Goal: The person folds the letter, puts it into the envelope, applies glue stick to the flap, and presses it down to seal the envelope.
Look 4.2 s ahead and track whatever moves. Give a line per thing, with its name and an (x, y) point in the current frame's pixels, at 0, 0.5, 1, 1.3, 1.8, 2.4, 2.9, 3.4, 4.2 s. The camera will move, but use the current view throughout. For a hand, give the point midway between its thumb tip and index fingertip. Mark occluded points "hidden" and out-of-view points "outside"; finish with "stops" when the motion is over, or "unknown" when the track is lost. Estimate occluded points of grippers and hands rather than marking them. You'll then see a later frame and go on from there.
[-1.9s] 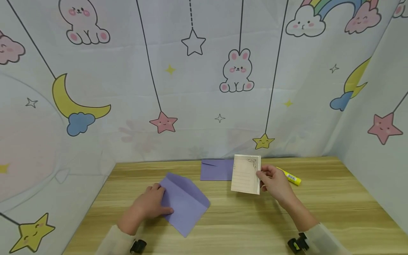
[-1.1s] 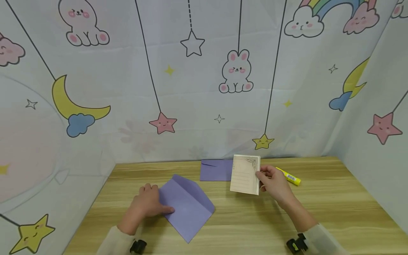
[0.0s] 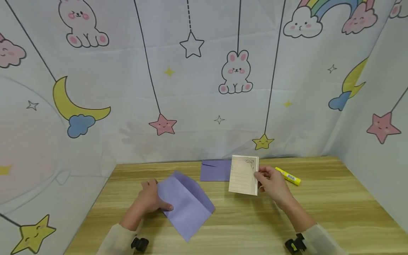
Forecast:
purple envelope: (186, 205) (185, 193) (193, 185) (207, 179) (217, 175) (220, 181) (223, 182) (224, 183) (228, 177)
folded cream letter: (244, 175) (243, 174) (236, 170) (236, 165) (243, 162) (238, 173) (239, 176) (239, 178) (243, 174)
left hand: (162, 194) (164, 177) (174, 170) (186, 163) (196, 161) (198, 164) (200, 164) (202, 164) (208, 166)
right hand: (250, 172) (249, 170) (243, 167) (243, 163) (249, 161) (243, 168) (238, 171) (238, 174) (241, 169)

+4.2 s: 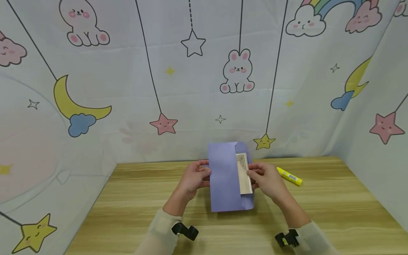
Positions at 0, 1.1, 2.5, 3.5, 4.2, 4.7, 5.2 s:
purple envelope: (229, 177) (232, 177) (235, 176) (223, 162) (220, 157) (222, 159) (222, 162)
left hand: (209, 166) (211, 166) (214, 168) (204, 164) (207, 166) (201, 162) (191, 158)
right hand: (242, 168) (239, 170) (238, 171) (247, 161) (241, 168) stops

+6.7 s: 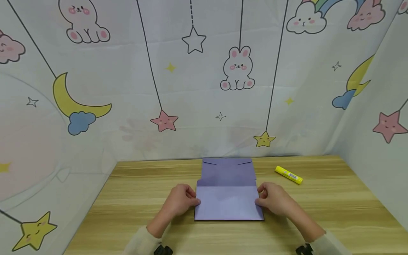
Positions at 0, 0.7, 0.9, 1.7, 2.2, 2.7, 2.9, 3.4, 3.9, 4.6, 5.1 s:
yellow glue stick: (289, 175) (289, 175) (289, 175) (289, 175) (289, 175) (283, 171) (282, 171) (276, 164) (246, 173) (225, 179) (225, 178)
yellow glue stick cap: (279, 169) (279, 169) (279, 169) (279, 169) (279, 169) (279, 169) (278, 170) (272, 160) (252, 163) (237, 175) (235, 175)
left hand: (194, 199) (195, 203) (195, 201) (197, 176) (202, 168) (204, 169) (204, 169) (204, 169) (209, 171) (220, 180) (222, 182)
right hand: (252, 196) (253, 201) (253, 200) (268, 179) (276, 169) (278, 172) (278, 174) (268, 164) (244, 165) (227, 176) (225, 176)

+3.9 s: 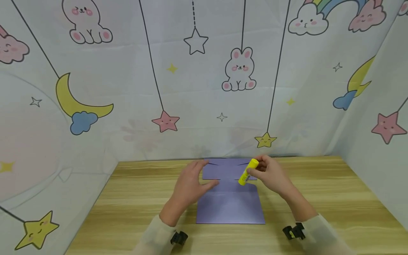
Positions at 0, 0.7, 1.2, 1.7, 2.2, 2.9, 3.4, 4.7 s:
yellow glue stick: (248, 173) (227, 180) (227, 178) (223, 177) stops
yellow glue stick cap: (254, 164) (238, 175) (237, 176) (233, 175) (233, 178) stops
left hand: (211, 171) (221, 180) (223, 182) (220, 179) stops
right hand: (245, 166) (228, 176) (227, 176) (228, 173) (228, 176) stops

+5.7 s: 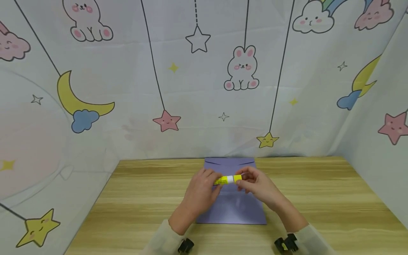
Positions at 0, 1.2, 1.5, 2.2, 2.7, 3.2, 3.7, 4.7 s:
yellow glue stick: (223, 181) (218, 175) (217, 176) (215, 175) (215, 173) (217, 175) stops
yellow glue stick cap: (238, 178) (284, 164) (285, 166) stops
left hand: (219, 181) (216, 176) (214, 173) (212, 173) (211, 171) (213, 173) stops
right hand: (232, 177) (277, 163) (278, 165) (275, 160) (240, 169) (220, 182) stops

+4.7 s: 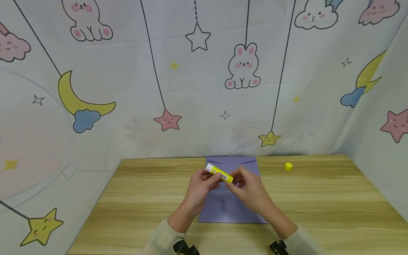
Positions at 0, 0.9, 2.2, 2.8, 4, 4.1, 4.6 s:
yellow glue stick: (220, 174) (219, 173) (220, 175) (220, 174) (228, 169) (230, 167) (245, 164)
right hand: (224, 181) (224, 180) (225, 179) (224, 181) (230, 171) (232, 169) (246, 165)

